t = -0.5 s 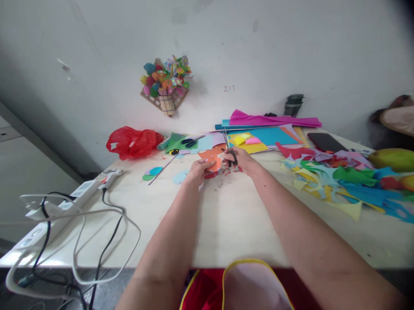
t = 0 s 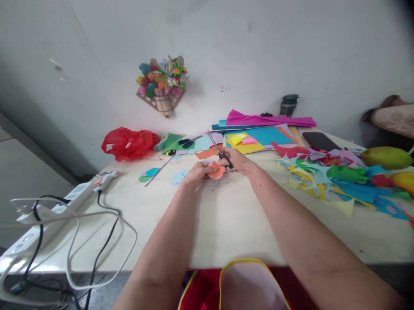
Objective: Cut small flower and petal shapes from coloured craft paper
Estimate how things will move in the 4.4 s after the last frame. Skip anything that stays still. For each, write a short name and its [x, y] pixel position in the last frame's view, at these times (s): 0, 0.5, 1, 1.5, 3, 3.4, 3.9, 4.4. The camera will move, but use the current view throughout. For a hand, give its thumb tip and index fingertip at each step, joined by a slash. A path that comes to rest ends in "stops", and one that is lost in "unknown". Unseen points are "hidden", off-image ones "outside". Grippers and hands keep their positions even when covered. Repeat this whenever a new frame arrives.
orange paper flower cutout: [217, 170] [210, 162] [208, 159] [204, 157] stops
black-handled scissors: [221, 152] [221, 150] [222, 150] [222, 157] [217, 162] stops
left hand: [221, 170]/[216, 169] [216, 163]/[211, 162] [215, 161]/[209, 162] [211, 159]/[206, 160] [208, 159]/[205, 159] stops
right hand: [218, 163]/[217, 155] [218, 161]/[218, 153] [216, 159]/[218, 153] [213, 163]/[222, 166] [213, 168]/[222, 170] stops

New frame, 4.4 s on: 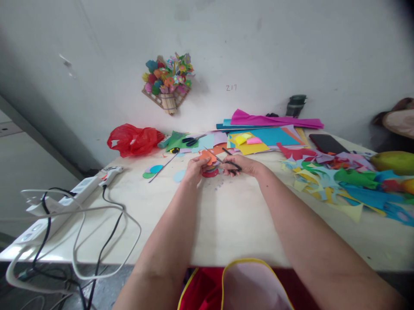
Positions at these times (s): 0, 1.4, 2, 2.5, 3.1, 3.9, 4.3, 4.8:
black-handled scissors: [222, 162] [225, 150] [223, 159] [222, 160] [222, 161] [220, 160] stops
right hand: [219, 168]/[224, 170] [215, 155]/[222, 150] [217, 165]/[223, 166] [219, 165]/[224, 167] [219, 166]/[224, 168] [213, 163]/[221, 167] [212, 163]/[219, 166] [209, 162]/[217, 165]

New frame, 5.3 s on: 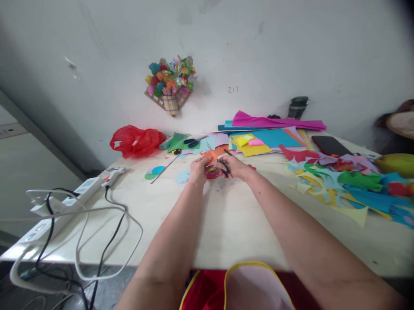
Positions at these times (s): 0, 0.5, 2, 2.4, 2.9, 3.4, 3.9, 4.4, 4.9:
black-handled scissors: [219, 160] [227, 154] [229, 150] [229, 152] [228, 160] [227, 162] stops
left hand: [213, 156]/[207, 158] [216, 158]/[211, 158] [221, 161]/[217, 161] [219, 160]/[213, 161] [217, 159]/[211, 160] stops
right hand: [208, 166]/[217, 167] [219, 159]/[224, 158] [222, 159]/[226, 152] [223, 160]/[225, 155] [221, 167]/[230, 168] [222, 168]/[228, 170] stops

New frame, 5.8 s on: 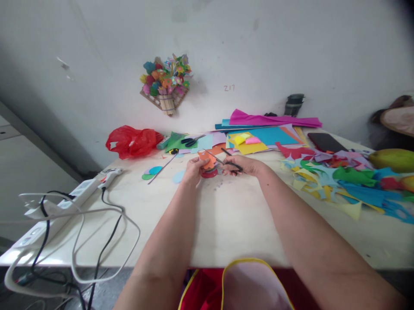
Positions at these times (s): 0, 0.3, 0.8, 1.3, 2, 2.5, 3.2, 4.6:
right hand: [220, 170]/[223, 170] [221, 171]/[222, 170] [222, 171]/[224, 170] [220, 170]/[222, 168] [214, 163]/[223, 168] [211, 161]/[220, 167] [206, 160]/[216, 168] [209, 160]/[218, 160]

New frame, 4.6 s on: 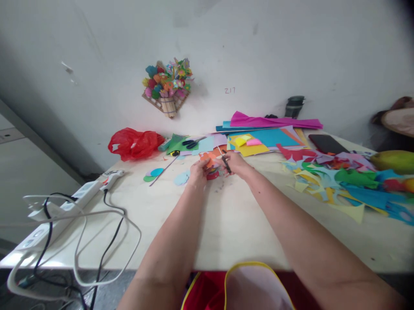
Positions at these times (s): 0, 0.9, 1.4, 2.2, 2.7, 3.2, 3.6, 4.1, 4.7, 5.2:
orange paper flower cutout: [207, 160] [218, 165] [213, 160] [209, 160] stops
black-handled scissors: [224, 159] [228, 151] [227, 151] [226, 163] stops
left hand: [211, 158]/[206, 158] [222, 165]/[218, 163] [217, 160]/[213, 159] [214, 159]/[209, 159] stops
right hand: [210, 162]/[219, 162] [223, 160]/[224, 153] [218, 159]/[223, 152] [218, 168]/[227, 172] stops

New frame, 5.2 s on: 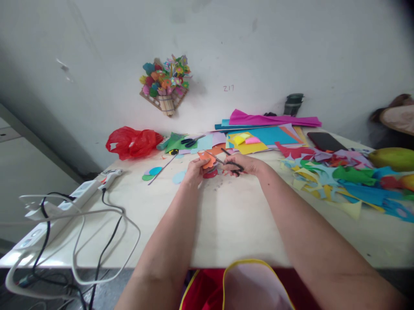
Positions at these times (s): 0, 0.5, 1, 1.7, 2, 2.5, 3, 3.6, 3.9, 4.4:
right hand: [219, 169]/[225, 170] [219, 170]/[226, 171] [219, 172]/[225, 170] [218, 172]/[223, 169] [218, 171]/[222, 170] [217, 170]/[223, 170] [213, 164]/[222, 168] [211, 166]/[219, 171] [210, 166]/[219, 170] [206, 168]/[216, 172]

